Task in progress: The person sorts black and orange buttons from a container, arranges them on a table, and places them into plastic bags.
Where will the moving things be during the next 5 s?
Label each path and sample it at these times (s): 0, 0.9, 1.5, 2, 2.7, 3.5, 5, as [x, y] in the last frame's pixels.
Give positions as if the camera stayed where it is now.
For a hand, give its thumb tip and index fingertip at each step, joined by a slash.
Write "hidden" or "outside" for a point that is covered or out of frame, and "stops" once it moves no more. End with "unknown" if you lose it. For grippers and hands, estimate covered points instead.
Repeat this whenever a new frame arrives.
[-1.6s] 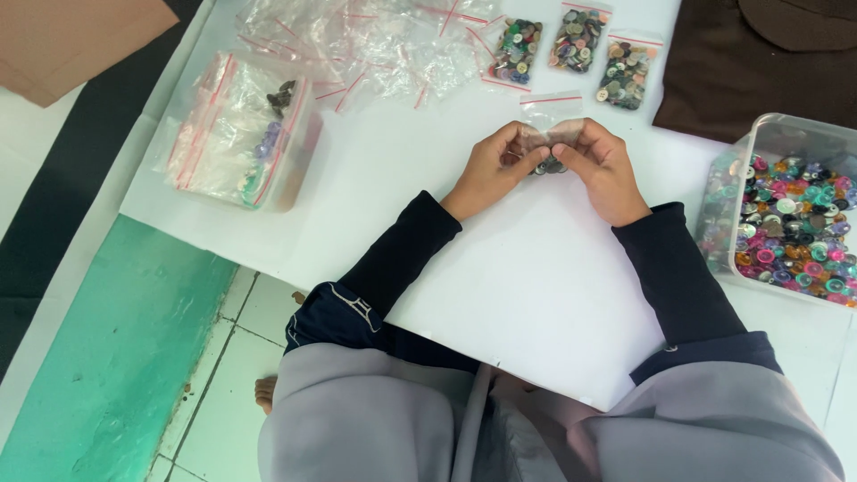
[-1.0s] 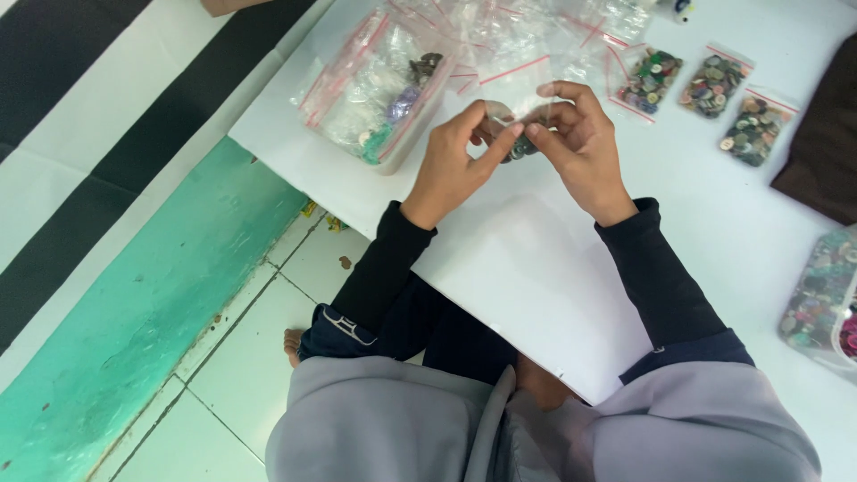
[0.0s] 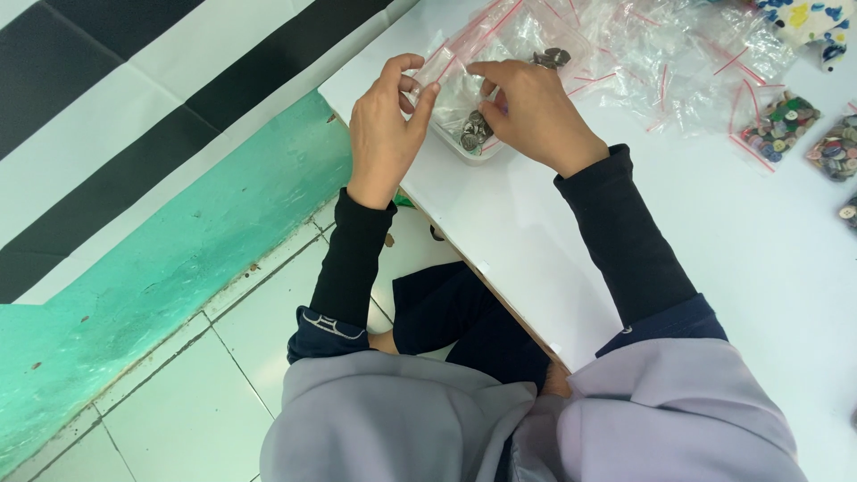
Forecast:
left hand: [435, 86]/[420, 65] [503, 123]/[506, 100] [606, 203]/[603, 194] [714, 236]/[712, 230] outside outside outside
right hand: [484, 102]/[467, 69] [520, 119]/[518, 119] [619, 198]/[620, 183] [730, 240]/[737, 225] outside outside outside

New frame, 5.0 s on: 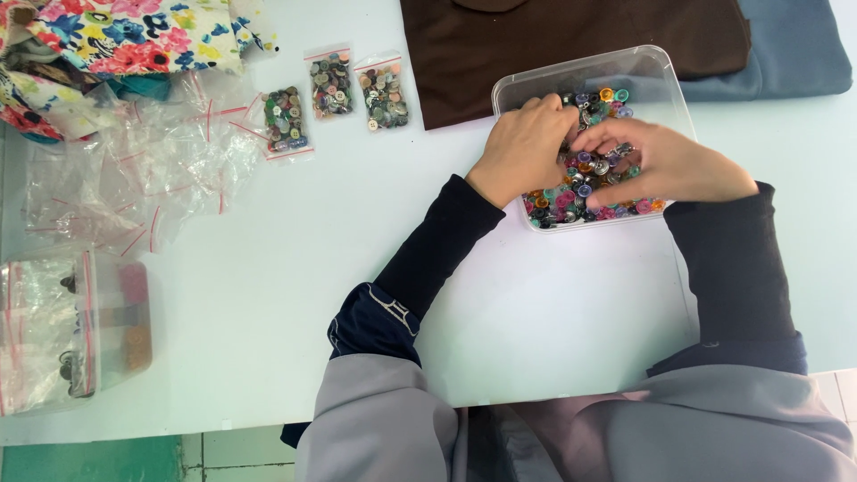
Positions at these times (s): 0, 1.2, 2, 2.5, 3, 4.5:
left hand: [552, 167]/[563, 143] [548, 178]/[571, 135] [561, 128]/[583, 102] [558, 133]/[559, 129] [562, 153]/[570, 135] [579, 102]/[587, 82]
right hand: [589, 204]/[570, 155] [603, 217]/[605, 146] [609, 132]/[600, 98] [605, 133]/[600, 113] [597, 154]/[583, 138] [608, 114]/[612, 95]

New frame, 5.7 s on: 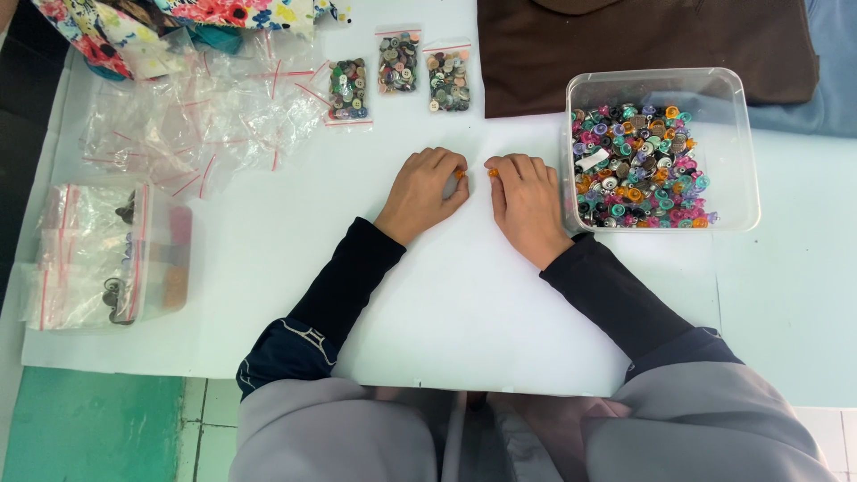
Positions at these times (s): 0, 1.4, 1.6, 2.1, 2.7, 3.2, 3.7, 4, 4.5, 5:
orange button: hidden hidden hidden hidden hidden hidden [620, 97] [613, 87] [421, 149] [383, 174]
orange button: hidden hidden hidden hidden hidden hidden hidden hidden [471, 196] [426, 176]
left hand: [463, 180]/[465, 168] [594, 203]/[599, 164] [589, 183]/[602, 159] [617, 125]/[609, 132] [596, 132]/[628, 95] [601, 112]/[621, 80] [624, 103]/[634, 67] [614, 101]/[613, 82] [423, 153]/[421, 145] [391, 178]/[392, 169]
right hand: [494, 177]/[487, 166] [619, 209]/[618, 132] [607, 207]/[619, 140] [633, 140]/[634, 116] [666, 138]/[640, 123] [624, 136]/[622, 145] [654, 129]/[640, 94] [641, 106]/[632, 107] [468, 206]/[467, 191] [427, 181]/[431, 172]

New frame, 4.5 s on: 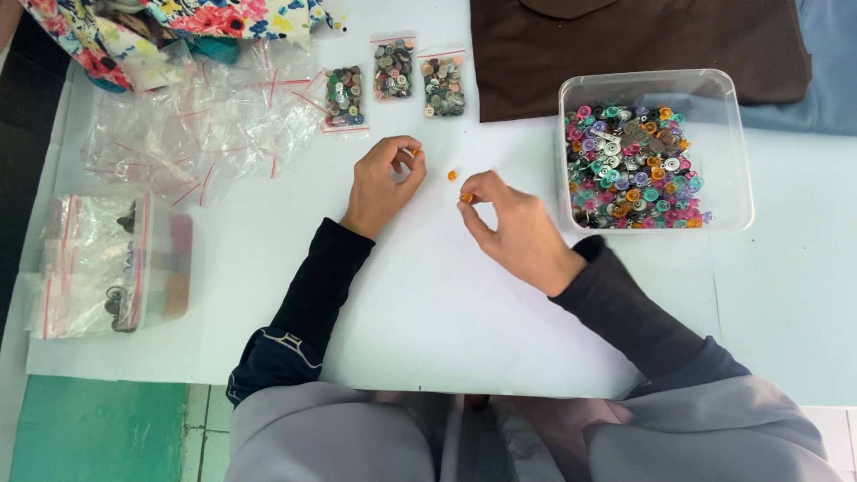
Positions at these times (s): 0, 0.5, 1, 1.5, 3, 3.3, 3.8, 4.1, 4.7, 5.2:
orange button: [416, 151] [382, 177] stops
orange button: [466, 197] [424, 178] [418, 180] [419, 177] [414, 183] stops
orange button: hidden hidden hidden hidden hidden hidden hidden hidden [602, 146] [528, 145]
orange button: hidden hidden hidden hidden hidden hidden [636, 156] [639, 146] [648, 122] [581, 159]
left hand: [419, 155]/[417, 147] [389, 181]/[389, 171] [384, 182]/[384, 177] [385, 183]/[382, 175] [571, 193]/[580, 199] [557, 176]/[576, 192] [589, 150]/[602, 158] [612, 143]/[606, 155] [591, 151]/[615, 149] [532, 153]/[535, 135]
right hand: [464, 206]/[462, 191] [424, 183]/[427, 174] [415, 185]/[421, 175] [416, 184]/[421, 173] [633, 213]/[639, 190] [617, 207]/[625, 201] [658, 157]/[633, 161] [654, 147]/[631, 158] [657, 129]/[644, 129] [592, 170]/[591, 153]

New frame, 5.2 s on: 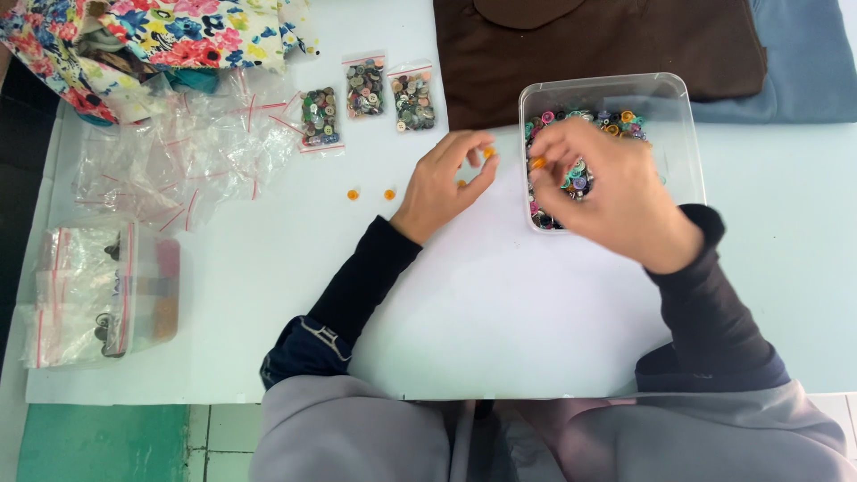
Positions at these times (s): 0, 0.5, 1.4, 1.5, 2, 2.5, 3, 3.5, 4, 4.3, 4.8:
orange button: [489, 153] [466, 171] [434, 196] [434, 196] [428, 196] stops
orange button: [538, 163] [459, 207] [470, 194] [469, 193] [461, 195] stops
orange button: hidden hidden hidden hidden hidden hidden hidden hidden [599, 132] [483, 162] [356, 202]
left hand: [492, 160]/[492, 142] [429, 210]/[429, 201] [426, 207]/[427, 196] [427, 207]/[426, 196] [472, 206]/[464, 180] [590, 186]/[599, 157] [585, 170]/[593, 163] [610, 155]/[631, 145] [597, 147]/[599, 133] [485, 172]/[483, 159] [355, 210]/[352, 201]
right hand: [542, 174]/[538, 158] [455, 215]/[455, 204] [463, 203]/[464, 195] [463, 202]/[464, 194] [464, 217]/[462, 203] [613, 185]/[617, 159] [608, 180]/[610, 163] [619, 156]/[634, 124] [614, 134]/[617, 122] [538, 173]/[538, 170] [429, 238]/[421, 235]

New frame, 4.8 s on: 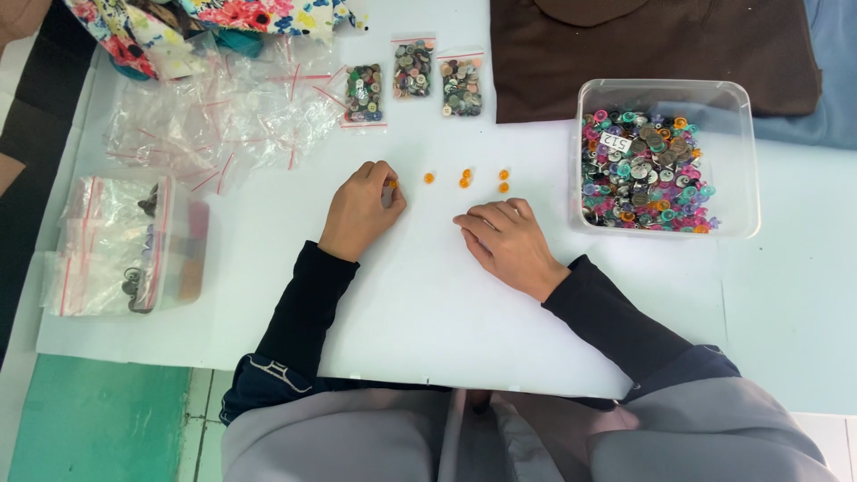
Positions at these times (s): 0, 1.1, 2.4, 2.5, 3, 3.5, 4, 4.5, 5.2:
orange button: hidden hidden hidden hidden [666, 166] [668, 155] [669, 154] [670, 153] [645, 107]
left hand: [391, 191]/[390, 182] [398, 170]/[391, 146] [618, 168]/[599, 171] [626, 165]/[608, 172] [634, 150]/[643, 124] [639, 148]/[657, 138] [651, 151]/[658, 142] [661, 144]/[652, 143] [650, 119]/[651, 107]
right hand: [468, 226]/[460, 223] [456, 190]/[448, 172] [634, 194]/[625, 177] [648, 180]/[632, 164] [676, 145]/[648, 129] [679, 148]/[664, 107] [669, 159]/[664, 108] [668, 161]/[661, 108] [664, 125]/[665, 117]

